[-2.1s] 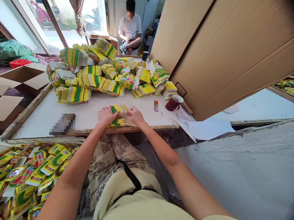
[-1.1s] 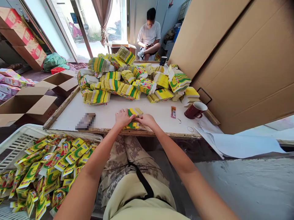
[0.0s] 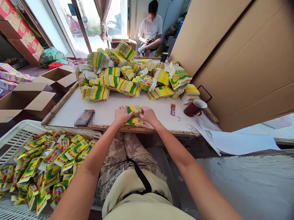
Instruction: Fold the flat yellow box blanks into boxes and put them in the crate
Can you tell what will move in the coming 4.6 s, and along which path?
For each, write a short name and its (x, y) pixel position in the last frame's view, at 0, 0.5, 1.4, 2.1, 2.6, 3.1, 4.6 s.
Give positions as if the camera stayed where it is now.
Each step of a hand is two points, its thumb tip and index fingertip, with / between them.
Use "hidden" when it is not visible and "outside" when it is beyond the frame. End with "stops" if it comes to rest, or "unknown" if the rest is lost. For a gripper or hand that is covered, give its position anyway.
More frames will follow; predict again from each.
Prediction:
right hand: (141, 113)/(140, 112) (130, 115)/(129, 117) (142, 112)/(140, 112) (136, 112)/(135, 114) (137, 113)/(138, 114) (142, 112)/(140, 112) (138, 111)/(137, 112)

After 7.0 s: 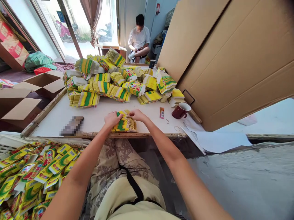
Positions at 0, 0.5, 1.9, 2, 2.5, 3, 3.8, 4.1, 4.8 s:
right hand: (129, 118)/(128, 118) (132, 113)/(130, 113) (120, 115)/(120, 117) (122, 115)/(122, 117) (129, 119)/(131, 121) (131, 114)/(129, 114) unknown

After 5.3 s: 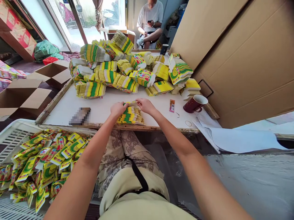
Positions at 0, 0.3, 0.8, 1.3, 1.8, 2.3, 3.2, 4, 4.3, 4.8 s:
right hand: (138, 105)/(134, 103) (137, 105)/(134, 106) (135, 104)/(134, 104) (132, 103)/(133, 103) (124, 103)/(125, 104) (135, 106)/(132, 105) (136, 103)/(135, 105) (126, 104)/(127, 105) (129, 105)/(130, 106) (141, 111)/(140, 111)

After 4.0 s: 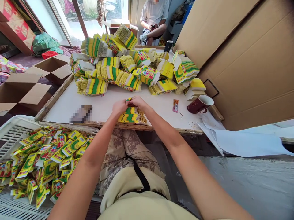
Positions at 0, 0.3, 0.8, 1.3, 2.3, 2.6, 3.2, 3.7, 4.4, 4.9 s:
right hand: (129, 102)/(129, 104) (131, 103)/(133, 104) (144, 110)/(143, 111) (139, 100)/(140, 100) (139, 101)/(138, 102) (137, 101)/(136, 100) (135, 100)/(136, 103) (129, 104)/(127, 105) (142, 106)/(138, 106) (145, 110)/(140, 112)

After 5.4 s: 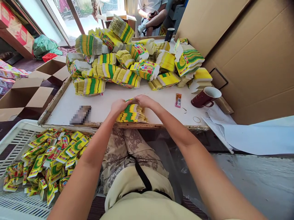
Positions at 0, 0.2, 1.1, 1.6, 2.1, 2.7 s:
left hand: (132, 100)/(126, 106) (131, 101)/(127, 105) (129, 101)/(129, 98) (129, 101)/(127, 106) (111, 102)/(116, 98) (118, 113)/(118, 101)
right hand: (137, 102)/(134, 103) (137, 102)/(136, 103) (128, 98)/(126, 99) (136, 102)/(137, 103) (140, 103)/(135, 103) (140, 118)/(141, 103)

